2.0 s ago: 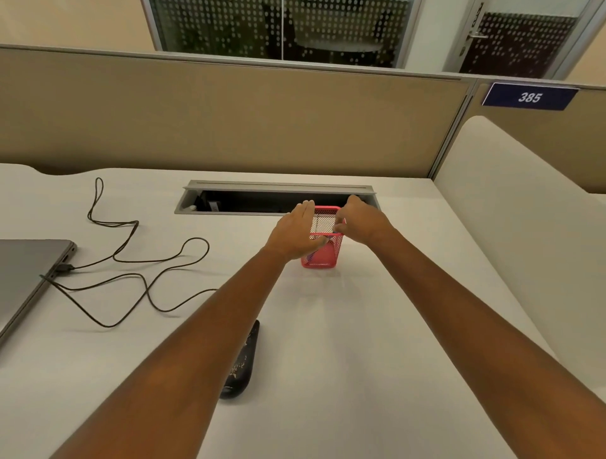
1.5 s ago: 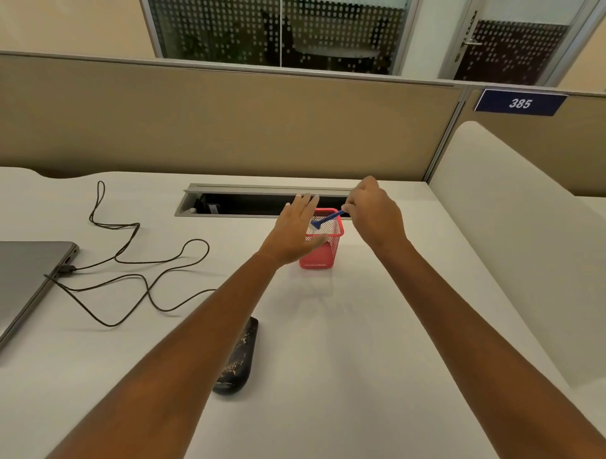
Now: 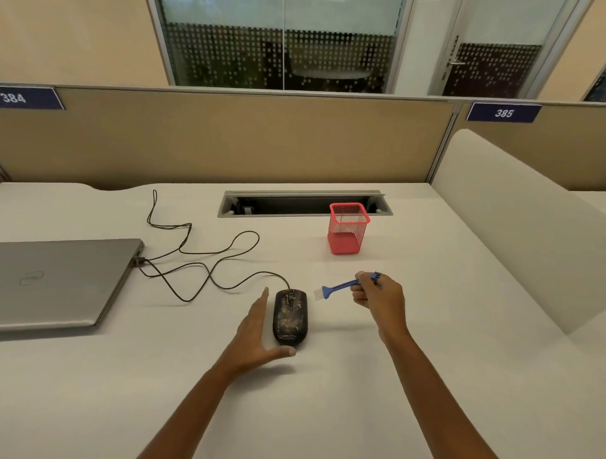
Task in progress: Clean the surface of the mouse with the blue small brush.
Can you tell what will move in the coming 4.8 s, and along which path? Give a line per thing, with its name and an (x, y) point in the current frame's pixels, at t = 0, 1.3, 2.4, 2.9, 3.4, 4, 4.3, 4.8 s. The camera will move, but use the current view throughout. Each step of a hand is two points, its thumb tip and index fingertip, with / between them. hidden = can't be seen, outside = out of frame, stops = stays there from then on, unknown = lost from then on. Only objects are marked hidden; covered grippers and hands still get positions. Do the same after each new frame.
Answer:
small blue brush: (347, 285) (307, 282) (317, 282) (320, 300) (315, 320) (314, 328) (310, 313) (323, 304)
right hand: (361, 274)/(356, 277) (316, 277)/(310, 278) (326, 281)/(320, 280) (331, 294)/(324, 297) (327, 315)/(320, 317) (326, 327)/(318, 327) (324, 311)/(316, 309) (336, 301)/(329, 299)

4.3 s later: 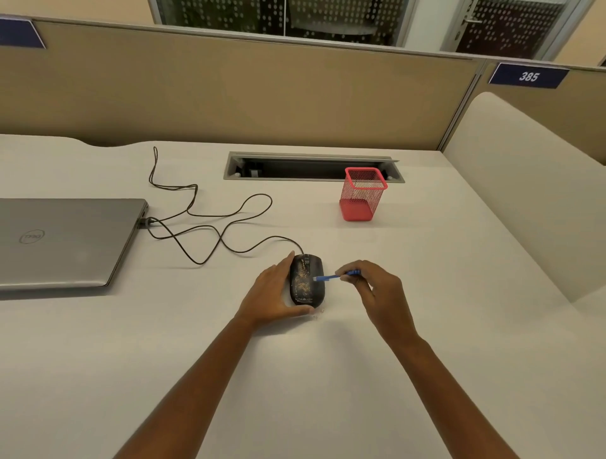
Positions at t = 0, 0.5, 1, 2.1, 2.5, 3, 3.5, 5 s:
small blue brush: (336, 276) (348, 268) (340, 245) (334, 233) (338, 251) (335, 255) (311, 229) (301, 233)
left hand: (317, 307)/(293, 251) (317, 309)/(292, 248) (318, 311)/(293, 245) (319, 305)/(296, 235) stops
right hand: (347, 275)/(340, 273) (358, 266)/(351, 264) (351, 230)/(351, 233) (347, 217)/(346, 222) (350, 235)/(347, 240) (345, 240)/(342, 246) (316, 224)/(310, 222) (301, 216)/(301, 215)

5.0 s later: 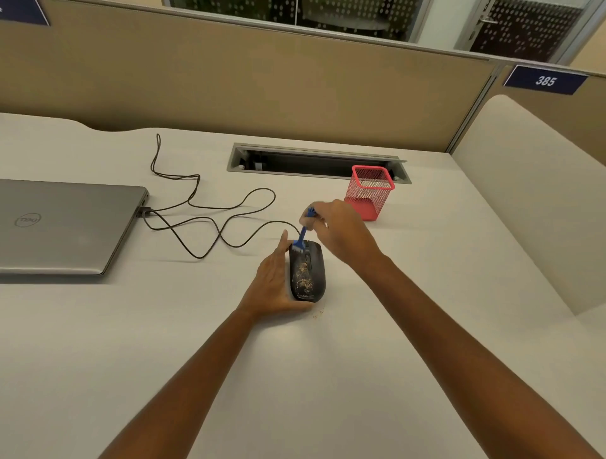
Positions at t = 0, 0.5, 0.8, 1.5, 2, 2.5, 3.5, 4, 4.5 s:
small blue brush: (304, 230) (294, 230) (323, 220) (305, 244) (308, 252) (302, 252) (304, 261) (307, 290) (312, 307)
left hand: (320, 303)/(295, 233) (321, 302)/(288, 227) (321, 303)/(292, 231) (319, 299)/(288, 234) (318, 298)/(287, 235) (319, 300)/(290, 238) (313, 301)/(284, 235) (315, 302)/(283, 235) (306, 303)/(285, 245)
right hand: (306, 213)/(305, 212) (296, 211)/(297, 215) (330, 206)/(332, 212) (309, 235)/(305, 231) (308, 245)/(308, 239) (303, 245)/(304, 240) (308, 252)/(299, 247) (319, 294)/(310, 290) (321, 312)/(315, 309)

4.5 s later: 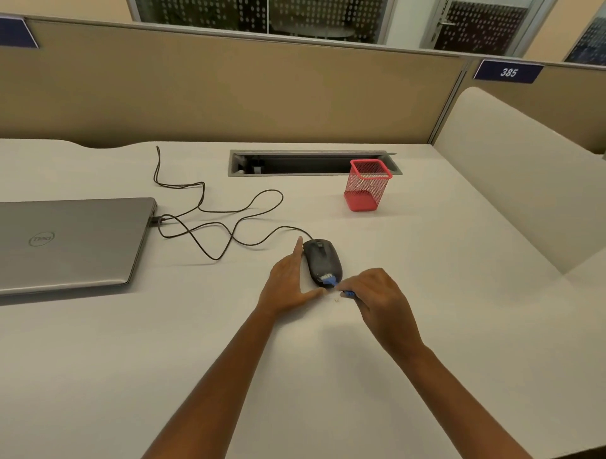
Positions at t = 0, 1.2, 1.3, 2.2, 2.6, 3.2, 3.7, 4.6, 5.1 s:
small blue brush: (339, 288) (344, 300) (339, 285) (319, 270) (352, 300) (359, 281) (349, 233) (369, 238) (373, 274)
left hand: (329, 288)/(299, 238) (300, 276)/(300, 243) (299, 276)/(306, 246) (297, 274)/(299, 245) (302, 265)/(299, 242) (329, 285)/(310, 239) (332, 286)/(303, 236) stops
right hand: (348, 291)/(343, 289) (350, 307)/(347, 302) (350, 290)/(342, 288) (329, 277)/(322, 283) (362, 302)/(357, 306) (370, 287)/(364, 278) (358, 231)/(353, 227) (381, 237)/(374, 233) (385, 273)/(379, 269)

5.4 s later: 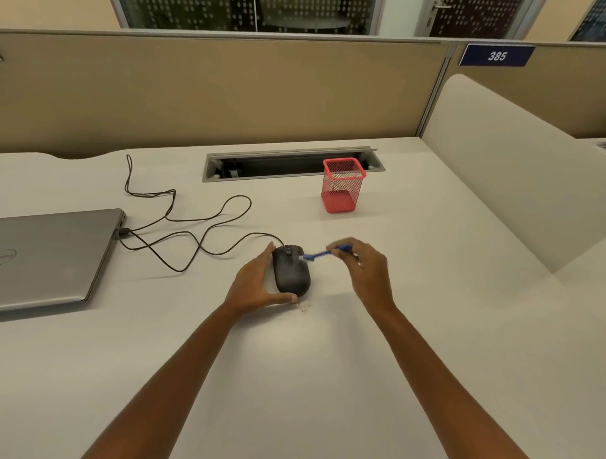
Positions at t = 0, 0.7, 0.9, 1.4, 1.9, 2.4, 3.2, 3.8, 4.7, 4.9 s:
small blue brush: (326, 253) (300, 254) (289, 260) (287, 268) (281, 280) (279, 269) (300, 329) (318, 256) (298, 240) (299, 248)
left hand: (299, 297)/(273, 243) (298, 297)/(272, 242) (298, 297)/(273, 243) (295, 303)/(270, 245) (298, 298)/(269, 244) (296, 298)/(271, 246) (278, 275)/(266, 250) (295, 293)/(270, 246) (300, 291)/(275, 242) (300, 292)/(274, 242)
right hand: (336, 249)/(329, 247) (304, 251)/(301, 248) (297, 257)/(287, 255) (295, 273)/(288, 270) (292, 282)/(285, 283) (286, 268)/(277, 267) (303, 340)/(300, 336) (324, 262)/(320, 255) (302, 228)/(297, 229) (302, 233)/(299, 233)

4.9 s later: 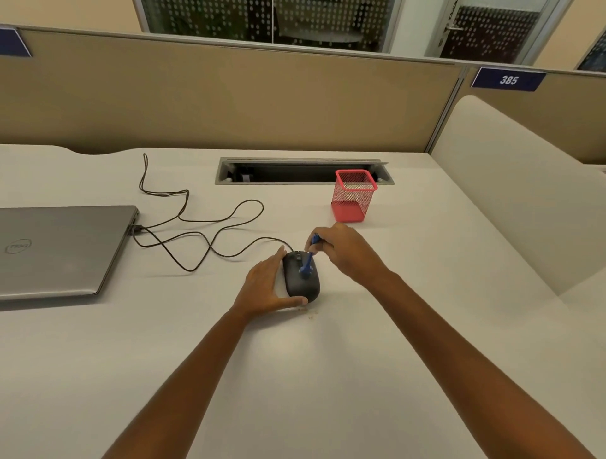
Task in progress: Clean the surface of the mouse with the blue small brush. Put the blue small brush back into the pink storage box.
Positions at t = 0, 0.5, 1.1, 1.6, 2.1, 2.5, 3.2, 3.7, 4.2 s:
small blue brush: (311, 256) (314, 264) (302, 254) (313, 263) (313, 303) (339, 312) (387, 208) (375, 166) (353, 188)
left hand: (309, 299)/(284, 248) (309, 298)/(284, 248) (307, 300)/(282, 246) (308, 300)/(280, 244) (308, 303)/(281, 245) (286, 292)/(268, 255) (270, 246)/(273, 233) (320, 234)/(308, 218) (327, 230)/(317, 216)
right hand: (314, 240)/(311, 241) (314, 247)/(312, 247) (307, 245)/(300, 242) (320, 262)/(314, 260) (320, 311)/(315, 306) (348, 312)/(341, 307) (395, 205)/(394, 201) (383, 156)/(383, 161) (364, 177)/(361, 181)

